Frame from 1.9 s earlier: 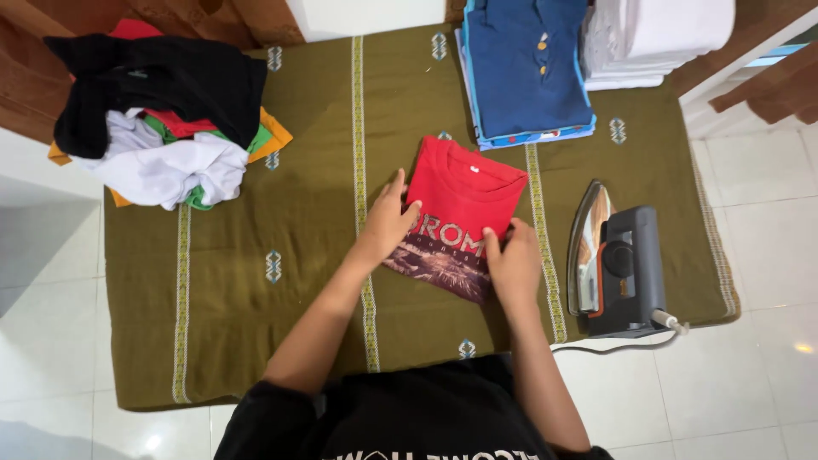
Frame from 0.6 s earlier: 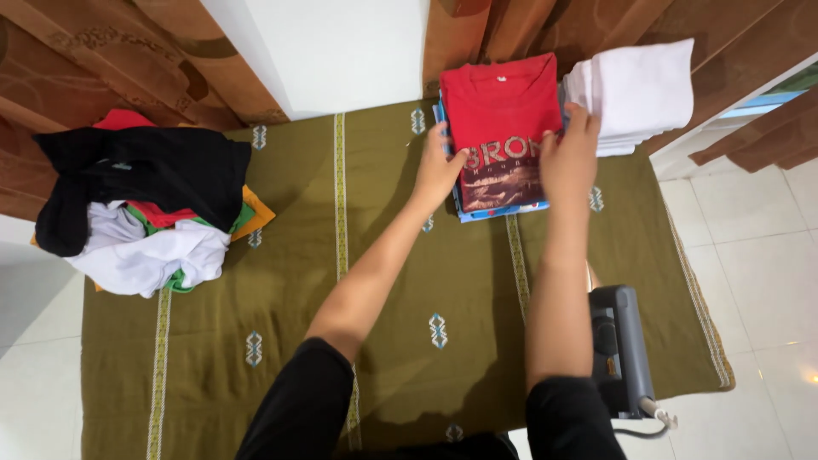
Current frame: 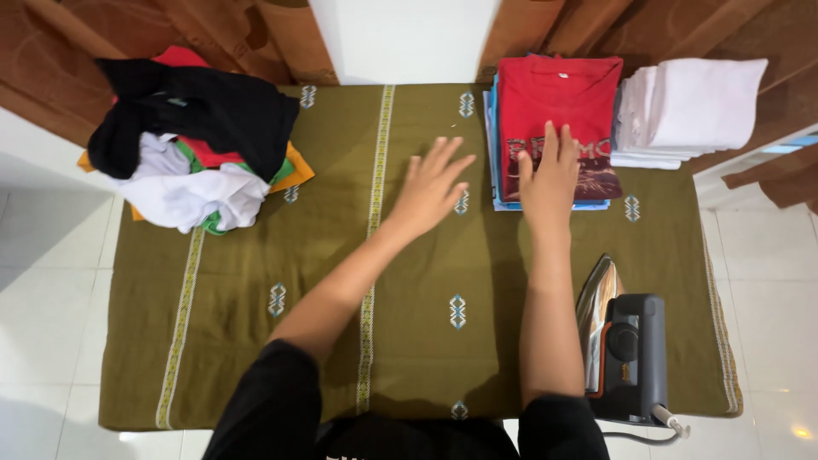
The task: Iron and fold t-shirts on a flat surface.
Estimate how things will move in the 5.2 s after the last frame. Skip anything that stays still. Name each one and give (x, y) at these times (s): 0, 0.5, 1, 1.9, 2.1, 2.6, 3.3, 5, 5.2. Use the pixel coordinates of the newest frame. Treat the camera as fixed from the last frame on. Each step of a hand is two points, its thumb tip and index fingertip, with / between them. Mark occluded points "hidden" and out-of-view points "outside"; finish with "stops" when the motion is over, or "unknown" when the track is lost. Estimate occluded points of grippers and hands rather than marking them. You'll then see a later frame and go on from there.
folded red BROMO t-shirt: (560, 125) (546, 151) stops
black KENZO t-shirt: (198, 109) (196, 108) (215, 110) (400, 280) (410, 284) (396, 270) (486, 362) (365, 203) (424, 277)
left hand: (464, 186)/(470, 155) (267, 157)/(265, 143) (153, 17)/(149, 33) (214, 199)/(225, 182) (361, 292)/(372, 280) (440, 339)/(449, 310) outside/(268, 427) (103, 302)/(111, 271) (270, 406)/(257, 411)
right hand: (522, 154)/(549, 122) (373, 334)/(377, 298) (386, 311)/(397, 261) (530, 308)/(531, 279) (498, 312)/(509, 278) (485, 337)/(468, 295) (722, 191)/(742, 150) (783, 321)/(773, 298) (576, 398)/(568, 380)

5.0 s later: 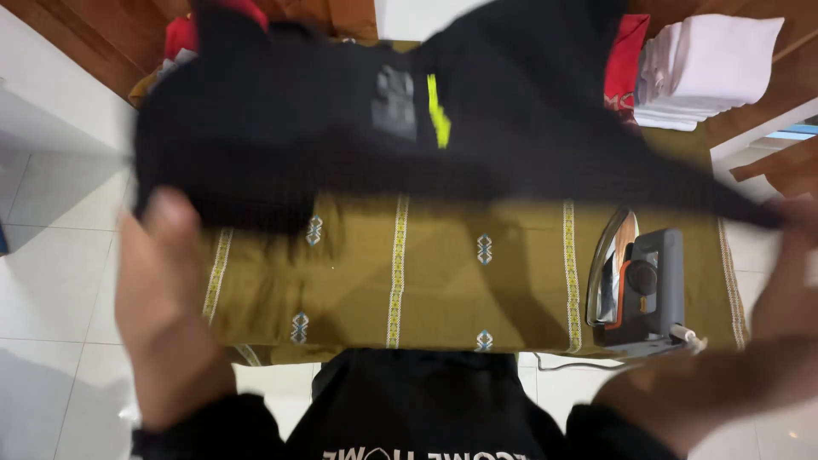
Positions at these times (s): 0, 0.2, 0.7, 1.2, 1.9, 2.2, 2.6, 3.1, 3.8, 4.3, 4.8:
black KENZO t-shirt: (428, 115) (453, 219) (452, 217) (442, 251) (443, 248) (439, 243) (441, 247) (439, 244) (435, 229) (439, 224) (443, 256)
left hand: (176, 191)/(174, 175) (302, 331)/(287, 339) (306, 312)/(317, 290) (389, 255)/(396, 221) (344, 113)/(342, 105) (344, 112)/(335, 96) (341, 146)/(325, 121) (335, 117)/(330, 101) (341, 211)/(323, 177) (324, 326)/(345, 300) (392, 302)/(392, 272)
right hand: (790, 230)/(781, 216) (593, 329)/(586, 313) (594, 323)/(583, 310) (497, 260)/(495, 230) (574, 157)/(583, 154) (562, 149)/(582, 135) (565, 175)/(585, 164) (581, 153)/(587, 147) (553, 235)/(575, 209) (562, 324)/(549, 304) (510, 304)/(505, 275)

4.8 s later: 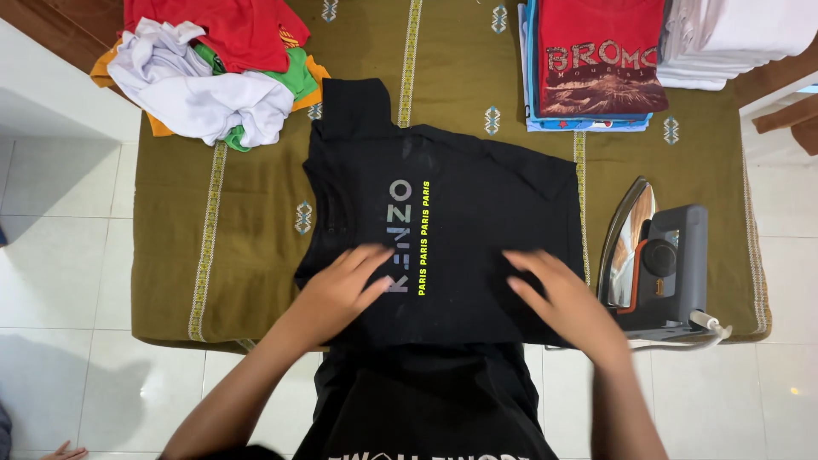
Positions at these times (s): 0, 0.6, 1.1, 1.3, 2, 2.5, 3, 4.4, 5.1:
gray and orange clothes iron: (656, 264) (656, 264) (656, 264) (656, 264) (656, 264) (656, 264) (651, 261) (456, 243) (469, 264)
left hand: (387, 286)/(388, 255) (393, 164)/(388, 136) (374, 154)/(364, 115) (372, 147)/(355, 107) (458, 165)/(469, 136) (380, 204)/(377, 165) (392, 234)/(397, 197) (391, 234)/(386, 196) (425, 236)/(431, 202)
right hand: (512, 286)/(507, 255) (467, 186)/(468, 157) (543, 161)/(560, 135) (523, 162)/(550, 130) (493, 165)/(498, 134) (487, 241)/(502, 204) (671, 249)/(736, 217) (444, 214)/(451, 164) (462, 247)/(473, 199)

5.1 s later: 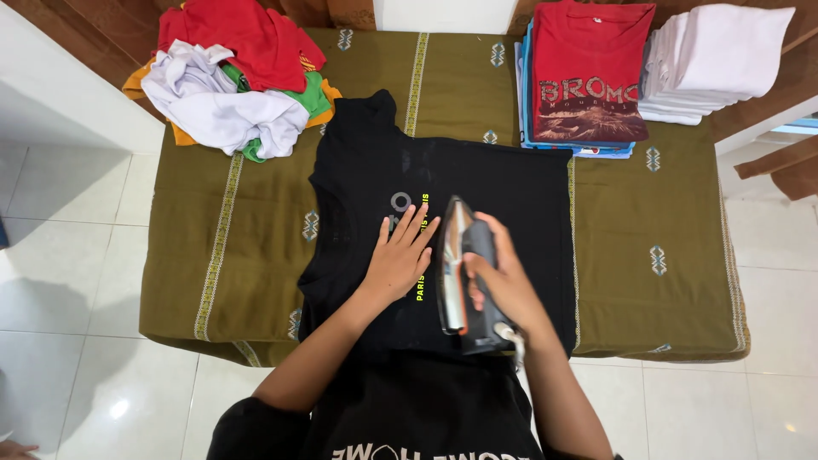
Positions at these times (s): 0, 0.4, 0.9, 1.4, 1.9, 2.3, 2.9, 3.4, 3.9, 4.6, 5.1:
gray and orange clothes iron: (472, 279) (547, 295) (491, 293) (484, 255) (543, 241) (483, 246) (384, 217) (378, 211) (384, 219) (562, 255) (432, 301)
left hand: (429, 251)/(435, 219) (431, 252)/(437, 220) (406, 243)/(401, 212) (406, 245)/(401, 213) (397, 244)/(380, 209) (385, 195)/(387, 164) (324, 184)/(314, 164) (323, 180)/(315, 181) (326, 167)/(325, 162) (389, 210)/(387, 175) (351, 184)/(337, 158)
right hand: (466, 261)/(476, 217) (560, 275)/(580, 235) (486, 279)/(495, 234) (482, 233)/(491, 191) (550, 218)/(567, 179) (483, 224)/(493, 182) (362, 200)/(354, 158) (352, 189)/(332, 149) (365, 201)/(349, 159) (576, 226)/(593, 191) (425, 291)/(425, 243)

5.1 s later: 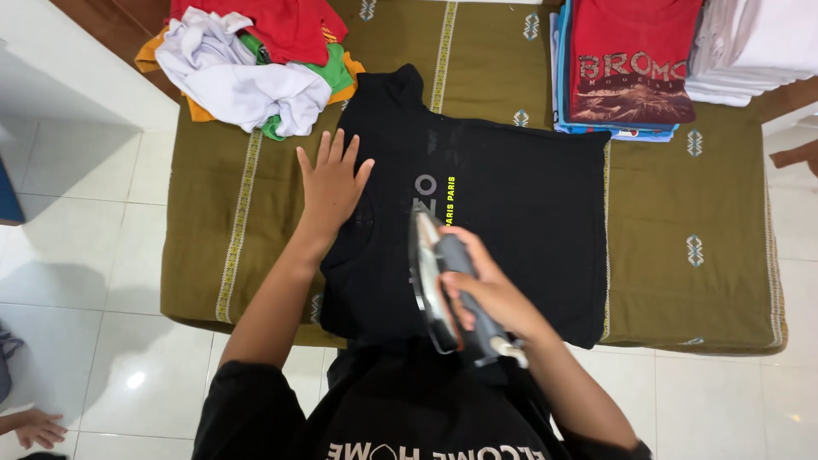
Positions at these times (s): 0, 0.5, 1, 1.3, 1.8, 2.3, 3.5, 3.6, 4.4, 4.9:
gray and orange clothes iron: (452, 289) (424, 302) (584, 302) (518, 293) (537, 237) (508, 276) (473, 267) (485, 282) (491, 328) (564, 276)
left hand: (369, 164)/(354, 136) (393, 233)/(411, 206) (441, 267)/(442, 232) (440, 261)/(439, 230) (435, 249)/(430, 211) (433, 249)/(428, 212) (440, 229)/(436, 199) (456, 229)/(457, 201) (453, 244)/(443, 214) (479, 281)/(479, 242)
right hand: (447, 279)/(447, 228) (401, 285)/(403, 236) (602, 281)/(627, 242) (514, 289)/(521, 239) (540, 209)/(555, 166) (506, 262)/(514, 215) (463, 251)/(469, 207) (473, 266)/(478, 221) (477, 322)/(476, 273) (582, 254)/(602, 214)

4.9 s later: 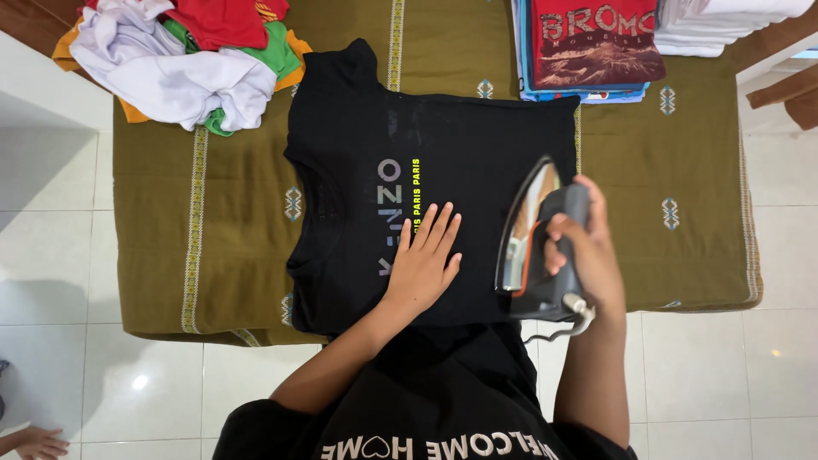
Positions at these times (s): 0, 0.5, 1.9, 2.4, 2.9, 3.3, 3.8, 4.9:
gray and orange clothes iron: (542, 245) (427, 268) (526, 205) (439, 291) (548, 268) (449, 275) (443, 267) (416, 276)
left hand: (458, 257)/(455, 217) (367, 219)/(360, 182) (412, 232)/(399, 191) (407, 234)/(407, 194) (414, 246)/(420, 208) (360, 216)/(364, 181) (356, 217)/(358, 179) (345, 204)/(354, 184)
right hand: (558, 220)/(578, 176) (416, 256)/(416, 203) (538, 176)/(554, 130) (421, 278)/(421, 227) (566, 245)/(585, 202) (443, 271)/(432, 220) (421, 278)/(405, 242) (386, 292)/(363, 259)

